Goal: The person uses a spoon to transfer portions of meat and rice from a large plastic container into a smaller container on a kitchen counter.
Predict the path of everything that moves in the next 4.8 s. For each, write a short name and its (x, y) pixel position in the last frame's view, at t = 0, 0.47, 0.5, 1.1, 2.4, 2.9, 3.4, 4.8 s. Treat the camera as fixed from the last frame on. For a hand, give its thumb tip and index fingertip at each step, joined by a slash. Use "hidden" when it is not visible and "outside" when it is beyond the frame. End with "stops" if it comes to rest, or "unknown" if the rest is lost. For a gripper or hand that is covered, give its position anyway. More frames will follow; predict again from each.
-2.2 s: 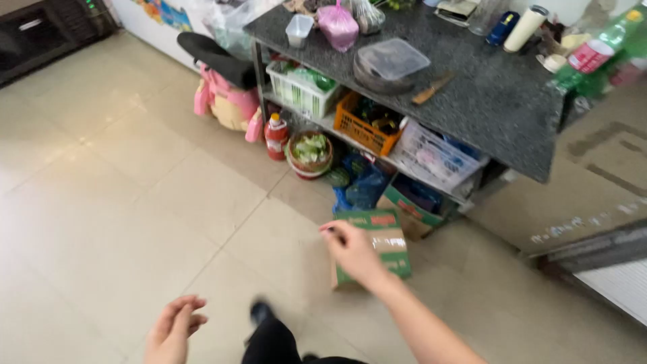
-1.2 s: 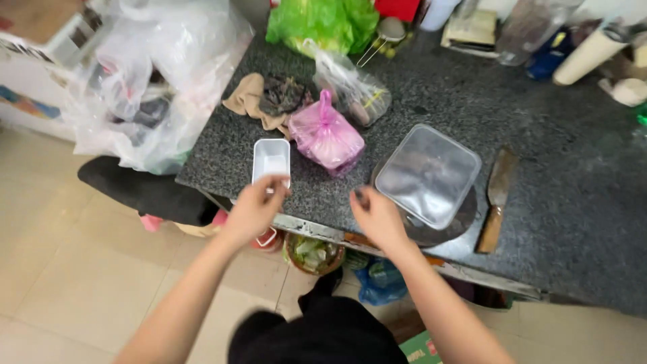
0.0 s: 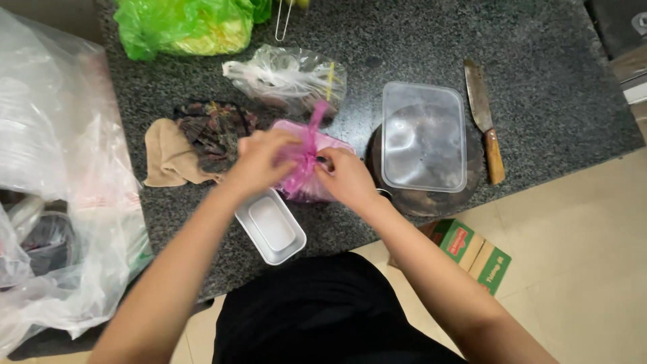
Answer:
pink plastic bag: (306, 162) (300, 154) (301, 153) (328, 124) (327, 92) (330, 86) (329, 53) (333, 79)
plastic container of meat and rice: hidden (303, 161) (303, 161) (303, 161) (303, 161) (303, 161) (303, 161) (360, 56)
small clear plastic lid: hidden hidden hidden (336, 136) (336, 136) (336, 136) (336, 136) (363, 104)
small aluminium loaf tin: (270, 225) (270, 225) (270, 225) (270, 225) (270, 225) (293, 131) (263, 96) (272, 71)
metal spoon: (354, 178) hidden hidden hidden (380, 163) hidden hidden (373, 106)
left hand: (292, 166)/(296, 144) (241, 140)/(247, 134) (239, 137)/(245, 130) (296, 169)/(291, 171) (291, 107)/(303, 62) (294, 83)/(294, 55) (250, 58)/(255, 34) (326, 53)/(326, 59)
right hand: (315, 168)/(318, 156) (379, 170)/(381, 159) (381, 168)/(383, 155) (347, 188)/(362, 178) (362, 129)/(374, 117) (368, 122)/(374, 123) (371, 72)/(379, 70) (384, 81)/(378, 88)

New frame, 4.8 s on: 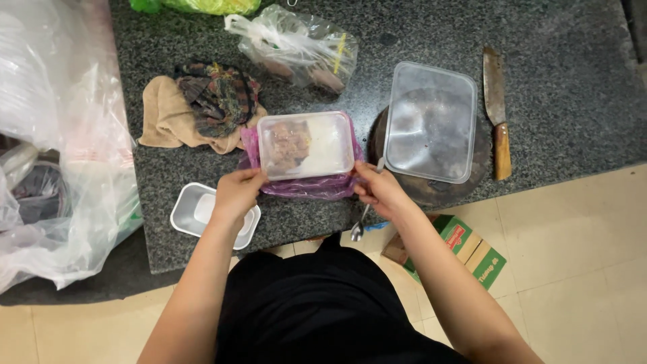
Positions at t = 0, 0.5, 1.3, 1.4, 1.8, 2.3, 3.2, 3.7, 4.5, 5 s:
plastic container of meat and rice: (305, 147) (298, 150) (287, 153) (287, 153) (289, 154) (293, 156) (290, 157) (289, 151) stops
small clear plastic lid: (305, 146) (297, 148) (286, 151) (286, 151) (289, 152) (292, 155) (288, 156) (287, 150) stops
metal spoon: (368, 202) (353, 192) (352, 182) (355, 187) (344, 209) (342, 216) (343, 227) (328, 223) (320, 219) (321, 224)
left hand: (264, 172)/(265, 172) (251, 167)/(254, 168) (232, 147)/(243, 156) (233, 151)/(242, 158) (235, 165)/(237, 165) (241, 170)/(242, 174) (253, 178)/(252, 182) (255, 172)/(258, 178) (253, 169)/(255, 175) (269, 174)/(260, 176)
right hand: (358, 163)/(354, 172) (339, 156)/(338, 164) (337, 152)/(332, 144) (339, 155)/(335, 155) (325, 169)/(325, 183) (323, 170)/(326, 187) (314, 173)/(322, 193) (316, 172)/(315, 191) (318, 171)/(317, 186) (312, 179)/(312, 194)

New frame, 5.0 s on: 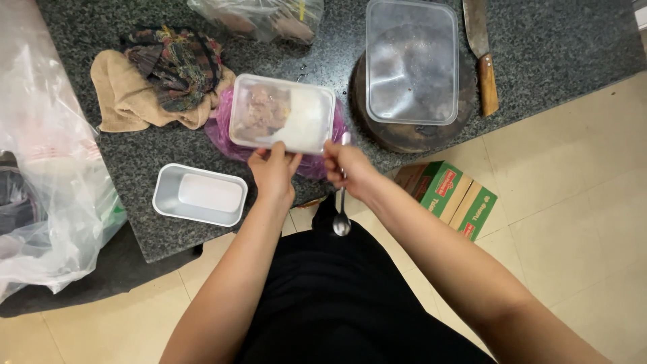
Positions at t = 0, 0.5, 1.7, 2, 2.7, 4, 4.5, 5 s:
plastic container of meat and rice: (282, 115) (275, 116) (286, 118) (287, 118) (290, 114) (286, 106) (285, 97) (288, 99)
small clear plastic lid: (282, 114) (275, 114) (286, 116) (287, 117) (289, 111) (285, 104) (283, 95) (286, 96)
metal spoon: (343, 187) (350, 155) (367, 138) (371, 135) (371, 131) (347, 100) (368, 115) (373, 130)
left hand: (280, 142)/(269, 146) (285, 147)/(283, 151) (312, 152)/(298, 157) (310, 152)/(295, 159) (311, 160)/(303, 160) (301, 157)/(296, 154) (301, 150)/(291, 142) (289, 150)/(292, 148)
right hand: (327, 142)/(329, 158) (328, 115)/(329, 125) (333, 118)/(342, 115) (332, 123)/(344, 116) (338, 114)/(340, 115) (323, 110)/(337, 111) (326, 97)/(335, 104) (334, 110)/(339, 115)

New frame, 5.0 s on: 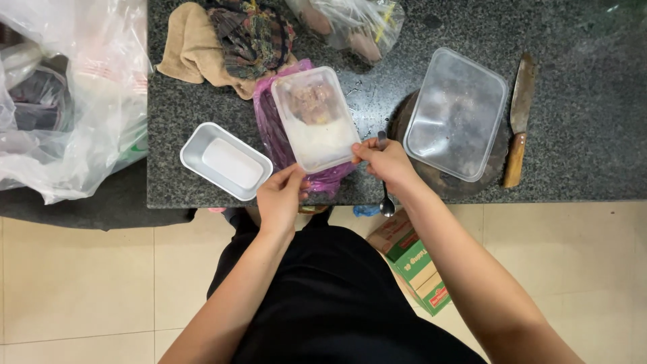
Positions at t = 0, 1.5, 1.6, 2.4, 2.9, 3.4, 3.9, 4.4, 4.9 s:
plastic container of meat and rice: (315, 120) (323, 136) (323, 136) (341, 132) (349, 133) (345, 135) stops
small clear plastic lid: (315, 118) (411, 89) (412, 91) (418, 89) stops
metal spoon: (384, 177) hidden hidden (381, 164) (372, 165) (357, 168) (359, 166) (357, 166) (360, 172)
left hand: (300, 169)/(303, 167) (241, 204)/(239, 191) (247, 202)/(245, 187) (323, 166)/(322, 160) (329, 159)/(329, 158) stops
right hand: (355, 146)/(358, 152) (385, 138)/(398, 131) (394, 137)/(410, 123) (417, 189)/(396, 163) (389, 193)/(382, 169) (378, 203)/(367, 180) (390, 209)/(376, 172) (381, 185)/(367, 169) (378, 181)/(364, 175)

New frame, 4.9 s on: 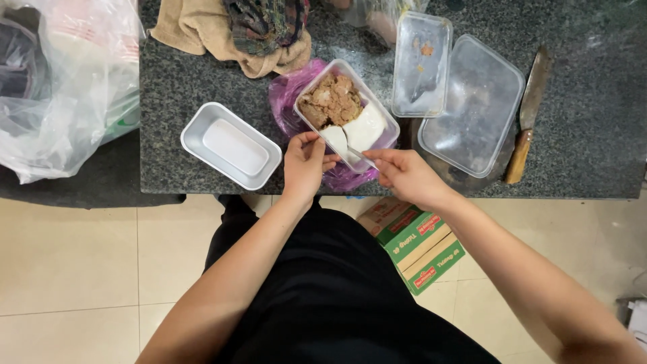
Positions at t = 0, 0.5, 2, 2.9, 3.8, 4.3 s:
small aluminium loaf tin: (231, 146) (231, 146) (298, 158) (300, 158) (304, 154) (303, 153)
metal spoon: (359, 154) (358, 150) (351, 153) (351, 172) (343, 130) (341, 133)
left hand: (321, 139)/(319, 136) (323, 146)/(322, 136) (296, 169)/(260, 155) (293, 180)/(263, 157) (301, 172)/(259, 149) (301, 172)/(257, 147)
right hand: (377, 164)/(362, 157) (383, 161)/(367, 154) (374, 167)/(358, 158) (362, 190)/(358, 171) (369, 165)/(353, 141) (356, 151)/(345, 139)

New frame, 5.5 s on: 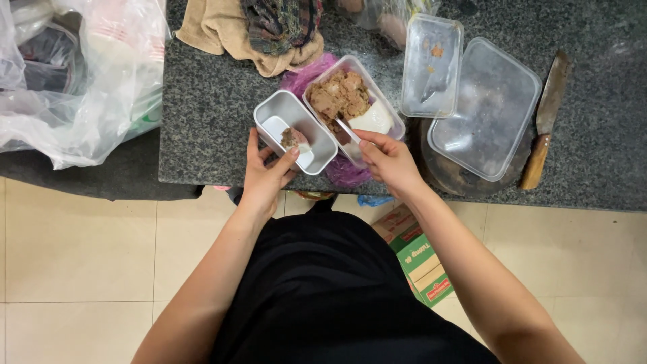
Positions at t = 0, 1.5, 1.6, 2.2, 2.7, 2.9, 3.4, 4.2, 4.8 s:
metal spoon: (347, 129) (343, 111) (342, 112) (344, 133) (352, 134) (354, 133) (352, 128) (350, 144) (330, 149)
left hand: (293, 151)/(252, 131) (303, 158)/(262, 133) stops
right hand: (362, 145)/(352, 134) (361, 146)/(352, 120) (358, 146)/(349, 124) (355, 142)/(347, 134) (364, 150)/(357, 138) (372, 155)/(367, 143) (373, 154)/(364, 140) (364, 159)/(356, 147) (346, 173)/(340, 157)

